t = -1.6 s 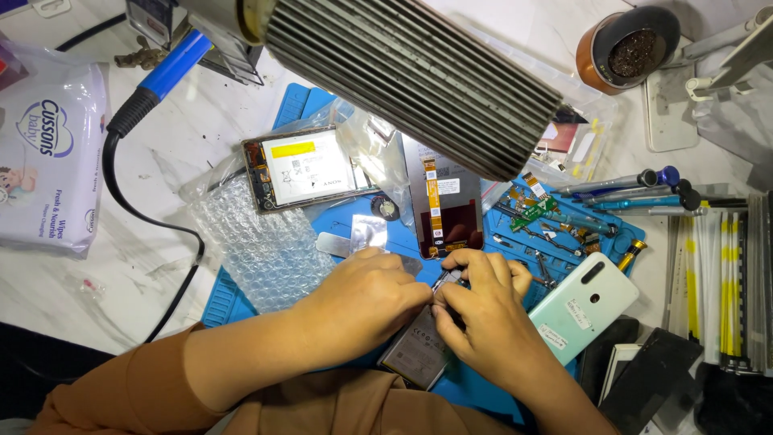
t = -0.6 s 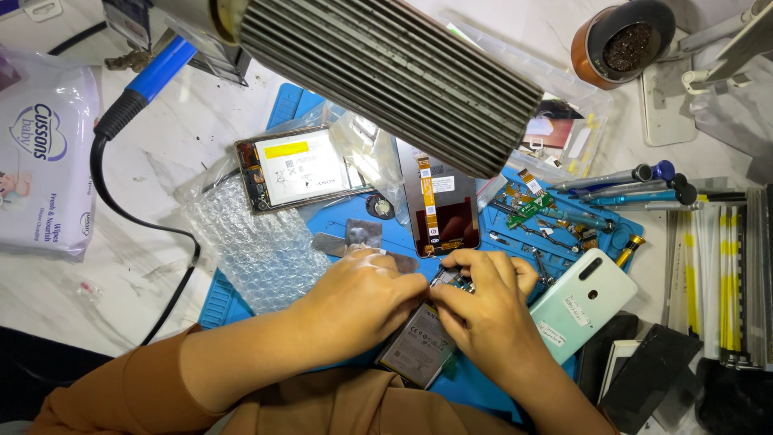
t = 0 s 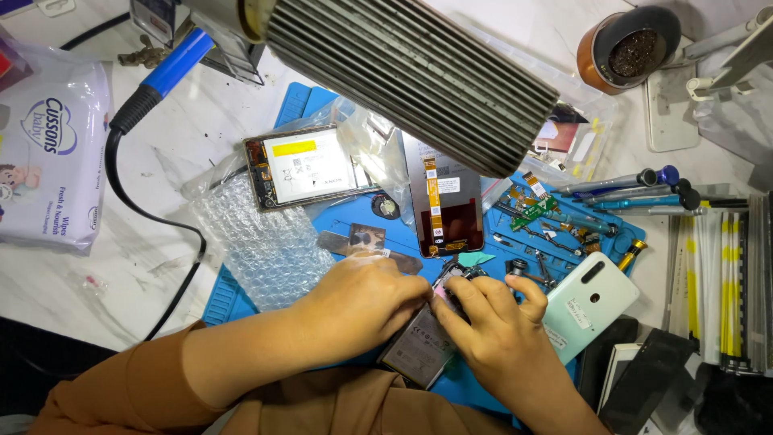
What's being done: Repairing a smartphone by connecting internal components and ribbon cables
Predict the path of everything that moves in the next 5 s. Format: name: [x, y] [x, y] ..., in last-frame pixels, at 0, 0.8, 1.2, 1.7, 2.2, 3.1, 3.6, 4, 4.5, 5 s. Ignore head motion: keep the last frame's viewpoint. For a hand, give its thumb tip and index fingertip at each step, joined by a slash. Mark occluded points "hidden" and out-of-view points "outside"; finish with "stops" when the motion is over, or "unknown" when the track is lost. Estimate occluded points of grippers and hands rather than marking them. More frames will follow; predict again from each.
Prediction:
left hand: [418, 302]/[412, 300] [417, 309]/[430, 302] [422, 303]/[437, 300] [428, 303]/[429, 309] [430, 307]/[428, 308] [418, 305]/[421, 303] stops

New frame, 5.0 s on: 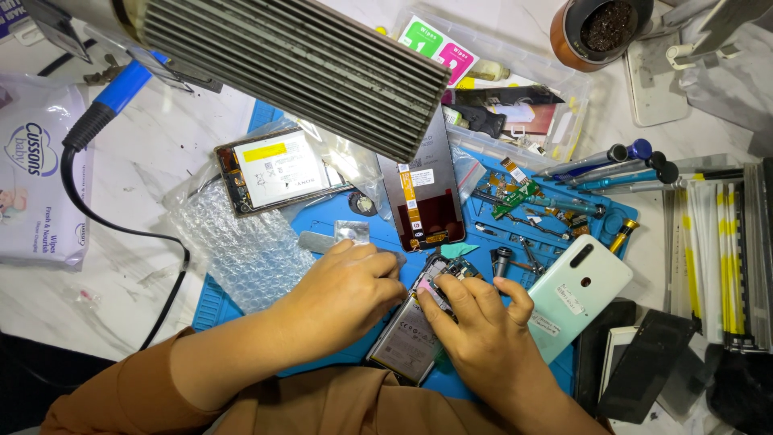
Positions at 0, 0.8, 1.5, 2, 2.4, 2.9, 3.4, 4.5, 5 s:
left hand: [400, 298]/[396, 299] [404, 299]/[393, 300] [406, 299]/[395, 297] [406, 299]/[396, 299] [406, 300]/[396, 298] [407, 299]/[394, 299] [408, 301]/[397, 298] [406, 299]/[399, 296] [402, 301]/[411, 294]

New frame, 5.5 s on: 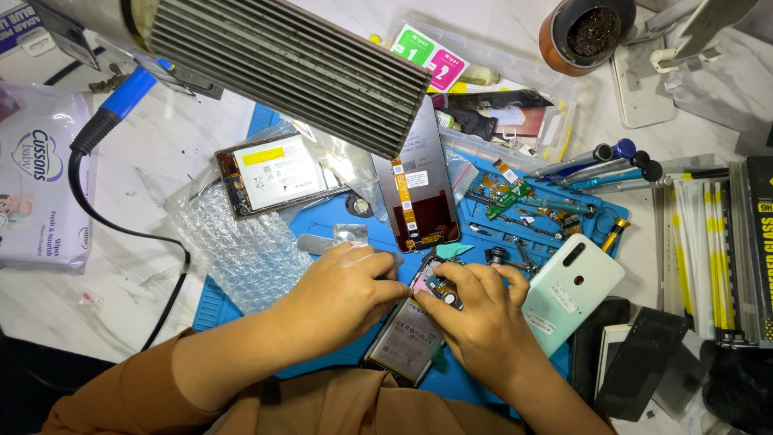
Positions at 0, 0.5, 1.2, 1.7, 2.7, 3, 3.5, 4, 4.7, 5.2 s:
opened smartphone with exposed battery and board: [414, 321] [415, 322] [415, 324] [416, 323] [411, 327] [398, 327] [389, 328] stops
left hand: [399, 299]/[410, 291] [400, 297]/[410, 293] [400, 293]/[393, 290] [400, 294]/[393, 293] [397, 295]/[390, 291] [397, 285]/[386, 287] [391, 283]/[388, 285] [392, 283]/[385, 288] [399, 287]/[385, 281] [400, 288]/[383, 281]
right hand: [432, 309]/[419, 293] [438, 307]/[423, 295] [433, 308]/[420, 298] [431, 308]/[419, 297] [428, 308]/[414, 296] [417, 304]/[402, 293] [406, 301]/[393, 291] [408, 301]/[395, 290] [403, 301]/[405, 285] [399, 289]/[404, 288]

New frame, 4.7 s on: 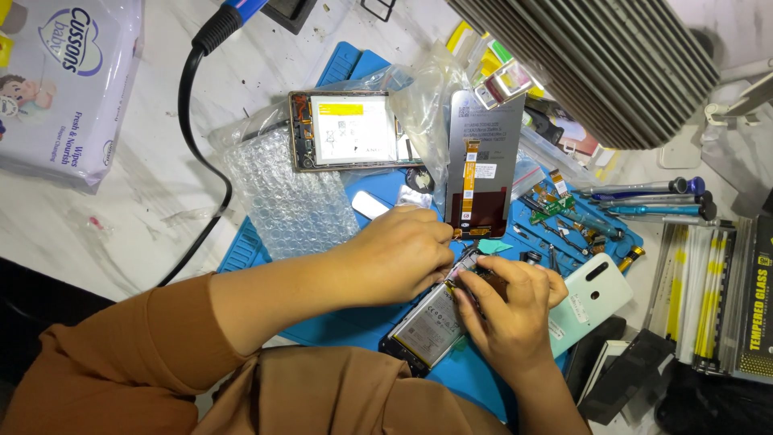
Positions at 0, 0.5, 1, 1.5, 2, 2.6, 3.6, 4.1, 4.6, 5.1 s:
right hand: [458, 289]/[463, 274] [457, 278]/[459, 277] [455, 274]/[456, 277] [460, 276]/[457, 278] [457, 275]/[456, 277] [456, 285]/[456, 278] [467, 288]/[457, 279] [459, 287]/[455, 283] [477, 287]/[463, 280] [463, 287]/[458, 285]

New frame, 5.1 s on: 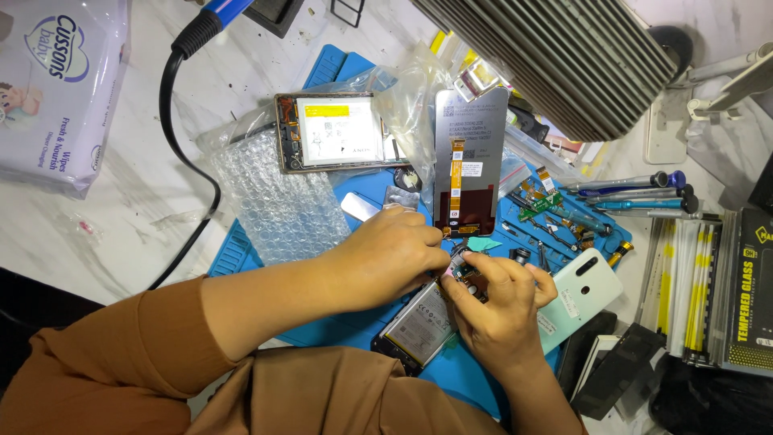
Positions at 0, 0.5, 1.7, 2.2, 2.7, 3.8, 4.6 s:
opened smartphone with exposed battery and board: [431, 314] [431, 315] hidden hidden hidden [449, 335] [456, 338]
left hand: [437, 271]/[431, 268] [436, 270]/[432, 271] [442, 270]/[444, 262] [442, 265]/[447, 257] [427, 291]/[437, 280] [437, 291]/[446, 286] [444, 297]/[449, 291]

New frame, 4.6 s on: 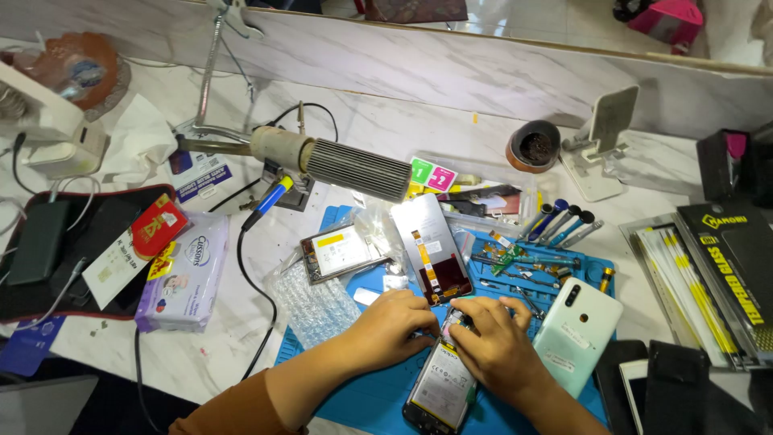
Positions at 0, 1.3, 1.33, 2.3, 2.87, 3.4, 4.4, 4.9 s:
right hand: [454, 333]/[455, 333] [458, 327]/[454, 324] [458, 327]/[454, 323] [454, 332]/[448, 328] [454, 342]/[443, 329] [450, 323]/[454, 301] [445, 340]/[437, 329] [443, 338]/[438, 330]

